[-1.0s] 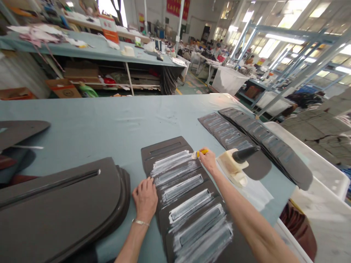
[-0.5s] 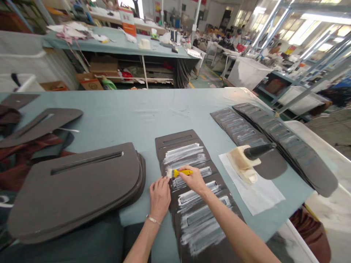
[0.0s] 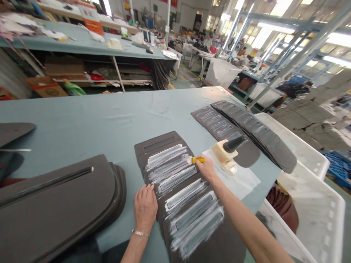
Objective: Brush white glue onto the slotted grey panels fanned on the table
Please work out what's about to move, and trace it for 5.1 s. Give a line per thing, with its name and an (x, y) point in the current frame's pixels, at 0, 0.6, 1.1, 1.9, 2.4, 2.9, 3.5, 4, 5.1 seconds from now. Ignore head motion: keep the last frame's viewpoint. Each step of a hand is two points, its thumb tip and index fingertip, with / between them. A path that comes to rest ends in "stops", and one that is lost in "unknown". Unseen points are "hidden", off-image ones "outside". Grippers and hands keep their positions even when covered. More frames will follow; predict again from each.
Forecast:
yellow-handled glue brush: (196, 160) (197, 159) (195, 154) (209, 173) (185, 200) (210, 189) (212, 185) (179, 194) (197, 179)
left hand: (153, 194)/(154, 187) (154, 191)/(153, 186) (154, 189)/(153, 184) (160, 212)/(161, 207) (163, 222)/(163, 217) (164, 222)/(163, 217) (164, 222)/(163, 217) (160, 217)/(161, 209) (160, 215)/(162, 207)
right hand: (196, 162)/(193, 162) (195, 160)/(193, 160) (194, 155)/(191, 154) (208, 174)/(206, 173) (192, 199)/(188, 199) (209, 193)/(206, 192) (213, 188)/(210, 187) (182, 197)/(179, 196) (202, 178)/(199, 178)

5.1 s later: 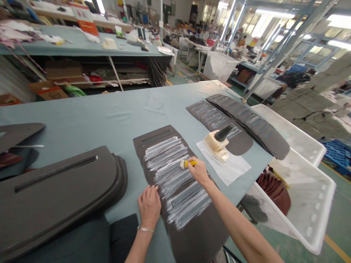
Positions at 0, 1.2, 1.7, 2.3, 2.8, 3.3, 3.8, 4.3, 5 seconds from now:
yellow-handled glue brush: (188, 164) (194, 157) (196, 165) (203, 155) (204, 165) (183, 193) (187, 191) (216, 170) (191, 211)
left hand: (156, 193)/(158, 187) (157, 185)/(156, 179) (157, 185)/(155, 180) (158, 184)/(155, 180) (166, 203)/(164, 197) (166, 211)/(166, 203) (167, 210)/(167, 203) (168, 211)/(167, 203) (174, 239)/(176, 228)
right hand: (192, 162)/(190, 162) (196, 158)/(193, 158) (198, 165)/(196, 165) (203, 157)/(201, 156) (206, 167)/(204, 165) (188, 192)/(185, 190) (193, 188)/(190, 187) (215, 172)/(212, 172) (199, 209)/(194, 208)

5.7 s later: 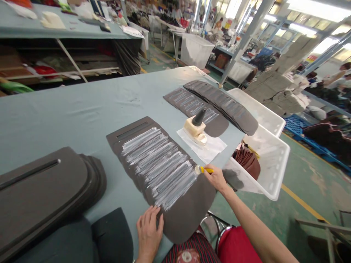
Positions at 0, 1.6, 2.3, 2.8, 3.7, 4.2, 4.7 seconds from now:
yellow-handled glue brush: (204, 170) (213, 142) (116, 126) (134, 115) (142, 109) (139, 113) (126, 120)
left hand: (161, 217)/(160, 209) (131, 180)/(130, 179) (111, 143)/(112, 140) (108, 140)/(111, 140) (110, 138)/(109, 136) (111, 138)/(109, 136) (106, 141)/(106, 138)
right hand: (207, 168)/(206, 168) (213, 140)/(213, 141) (117, 124)/(117, 125) (135, 113)/(136, 114) (143, 108)/(143, 108) (139, 112)/(138, 113) (127, 118)/(126, 119)

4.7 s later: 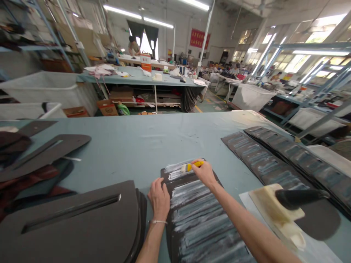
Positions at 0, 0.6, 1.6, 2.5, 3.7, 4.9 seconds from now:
yellow-handled glue brush: (191, 167) (196, 170) (192, 175) (218, 167) (199, 178) (188, 162)
left hand: (164, 185)/(164, 179) (168, 192)/(170, 186) (168, 198)/(170, 191) (168, 198)/(169, 191) (169, 198)/(169, 192) (166, 183)/(169, 177)
right hand: (194, 165)/(192, 165) (198, 169)/(195, 168) (196, 174)/(193, 174) (220, 169)/(218, 168) (201, 179)/(199, 178) (191, 161)/(188, 160)

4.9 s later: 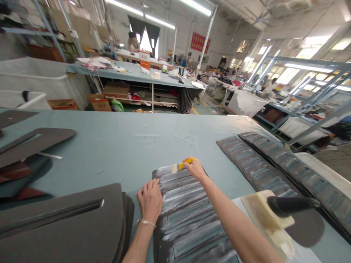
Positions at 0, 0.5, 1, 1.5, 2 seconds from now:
yellow-handled glue brush: (182, 165) (201, 160) (168, 177) (178, 174) (173, 199)
left hand: (157, 187)/(160, 180) (155, 187)/(158, 180) (158, 196)/(161, 190) (157, 197)/(161, 191) (160, 214)/(162, 206)
right hand: (185, 164)/(182, 163) (199, 162)/(197, 161) (173, 173)/(170, 173) (184, 172)/(181, 172) (177, 199)/(173, 198)

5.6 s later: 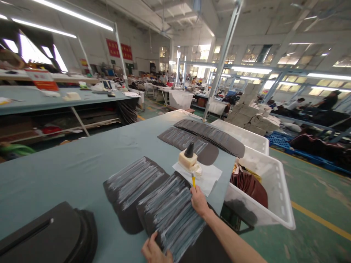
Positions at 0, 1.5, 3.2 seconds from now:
yellow-handled glue brush: (194, 180) (223, 141) (227, 141)
fanned bunch of slotted grey panels: (175, 219) (223, 155) (222, 147)
left hand: (162, 249)/(156, 234) (220, 167)/(215, 164) (193, 169)/(189, 173)
right hand: (196, 196)/(190, 194) (226, 149)/(223, 148) (225, 147)/(225, 146)

